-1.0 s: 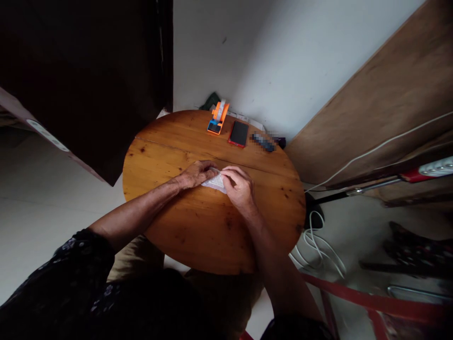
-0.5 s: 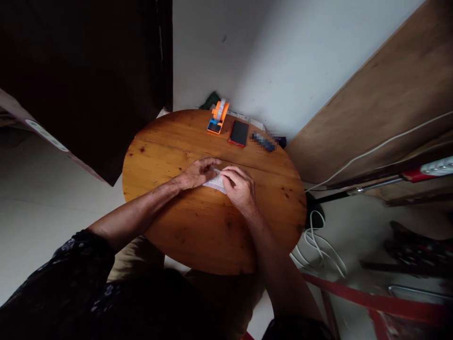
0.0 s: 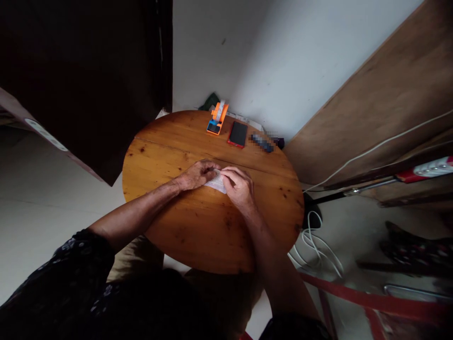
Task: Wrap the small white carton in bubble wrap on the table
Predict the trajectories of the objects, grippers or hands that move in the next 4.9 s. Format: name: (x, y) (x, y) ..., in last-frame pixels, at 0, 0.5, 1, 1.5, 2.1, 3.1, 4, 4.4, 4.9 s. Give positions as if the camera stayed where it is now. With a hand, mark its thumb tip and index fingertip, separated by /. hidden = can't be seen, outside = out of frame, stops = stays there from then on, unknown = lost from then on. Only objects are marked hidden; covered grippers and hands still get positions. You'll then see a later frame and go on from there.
bubble wrap sheet: (217, 181) (216, 181) (217, 181) (218, 181) (217, 181) (218, 180) (219, 184) (220, 184) (225, 184)
left hand: (216, 173)/(222, 173) (215, 173)/(221, 174) (216, 173)/(221, 174) (215, 173)/(220, 174) (215, 173)/(219, 173) (215, 176)/(220, 170) (217, 178)/(220, 171) (217, 179)/(220, 170) (220, 188)/(226, 170)
right hand: (223, 174)/(217, 174) (223, 175)/(216, 174) (222, 176)/(217, 175) (225, 176)/(221, 172) (221, 179)/(219, 171) (216, 185)/(216, 169) (223, 176)/(219, 175) (227, 173)/(220, 177) (238, 167)/(234, 168)

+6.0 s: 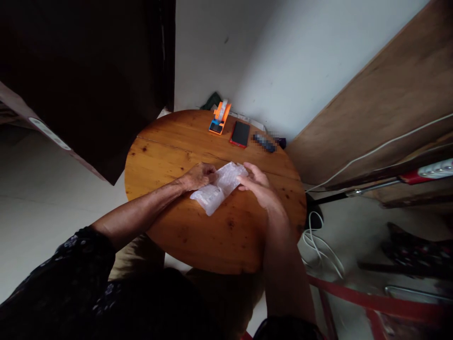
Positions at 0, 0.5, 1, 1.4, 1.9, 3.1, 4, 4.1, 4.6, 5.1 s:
bubble wrap sheet: (219, 188) (221, 183) (216, 189) (224, 178) (226, 174) (219, 175) (212, 196) (212, 193) (213, 190) (214, 182)
small white carton: hidden hidden hidden (216, 190) (220, 186) (218, 184) (218, 184) (218, 184) (238, 174) (275, 180)
left hand: (217, 176)/(215, 181) (219, 173)/(220, 166) (219, 176)/(221, 172) (212, 170)/(217, 165) (215, 168)/(216, 164) (203, 159)/(205, 152) (207, 186)/(204, 187) (208, 177)/(208, 177) (217, 189)/(225, 174) (221, 205)/(227, 179)
right hand: (236, 174)/(238, 163) (235, 168)/(244, 155) (225, 175)/(228, 173) (242, 169)/(241, 172) (247, 164)/(245, 169) (241, 168)/(241, 160) (226, 190)/(229, 194) (230, 182)/(232, 181) (235, 178)/(237, 170) (262, 167)/(262, 161)

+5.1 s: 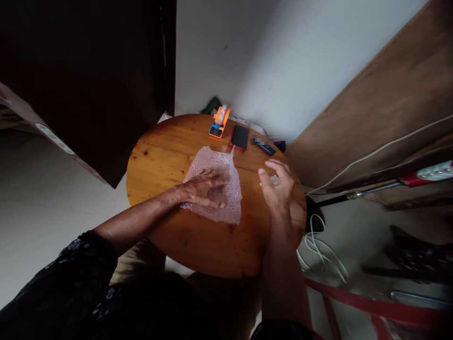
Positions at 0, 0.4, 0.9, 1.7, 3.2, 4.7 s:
small white carton: (275, 179) (275, 179) (275, 179) (275, 179) (231, 177) (218, 180)
left hand: (221, 207)/(227, 181) (218, 207)/(224, 188) (222, 208)/(226, 183) (224, 213)/(230, 186) (208, 179)/(210, 176) (204, 177)/(208, 177)
right hand: (261, 170)/(261, 163) (211, 189)/(206, 184) (233, 186)/(234, 184) (238, 184)/(235, 178) (228, 183)/(231, 168) (220, 188)/(219, 174)

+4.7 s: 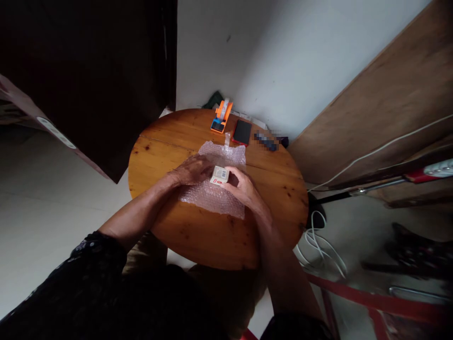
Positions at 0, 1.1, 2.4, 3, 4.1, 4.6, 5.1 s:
bubble wrap sheet: (215, 183) (217, 174) (226, 169) (225, 168) (216, 185) stops
left hand: (206, 172)/(210, 172) (208, 170)/(216, 162) (214, 175)/(215, 168) (217, 173)/(217, 170) (203, 175)/(209, 171) (205, 175)/(206, 178) (209, 176)/(221, 171)
right hand: (222, 183)/(221, 170) (230, 179)/(231, 161) (238, 175)/(239, 176) (235, 172)/(236, 176) (222, 183)/(221, 169) (220, 187)/(221, 178) (225, 196)/(227, 190)

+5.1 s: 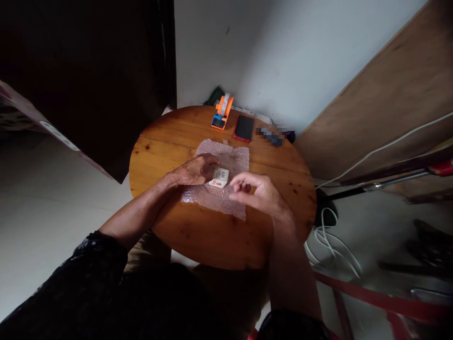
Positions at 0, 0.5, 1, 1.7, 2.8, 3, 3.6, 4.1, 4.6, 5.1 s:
bubble wrap sheet: (217, 183) (217, 178) (217, 176) (223, 166) (225, 169) (225, 169) (222, 164) stops
left hand: (210, 174)/(222, 169) (208, 168)/(217, 165) (212, 167)/(218, 164) (215, 174)/(214, 172) (214, 172)/(212, 173) (215, 173)/(213, 172) (215, 171)/(215, 168) (203, 168)/(207, 164) (204, 170)/(200, 163) (197, 168)/(195, 168)
right hand: (226, 194)/(228, 188) (222, 207)/(223, 213) (224, 206)/(224, 213) (233, 174)/(229, 177) (234, 170)/(232, 167) (233, 170)/(233, 167) (217, 181)/(216, 178) (218, 182)/(214, 176) (216, 182)/(209, 172) (216, 181)/(210, 174)

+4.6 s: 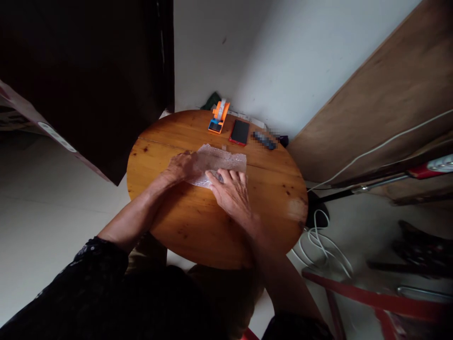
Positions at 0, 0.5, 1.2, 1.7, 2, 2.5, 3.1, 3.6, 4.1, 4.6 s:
left hand: (201, 172)/(197, 166) (195, 170)/(193, 170) (201, 166)/(203, 165) (210, 168)/(211, 162) (217, 170)/(216, 164) (205, 168)/(201, 168) (202, 166)/(197, 169) (208, 166)/(204, 169) (211, 170)/(213, 171) (217, 177)/(218, 177)

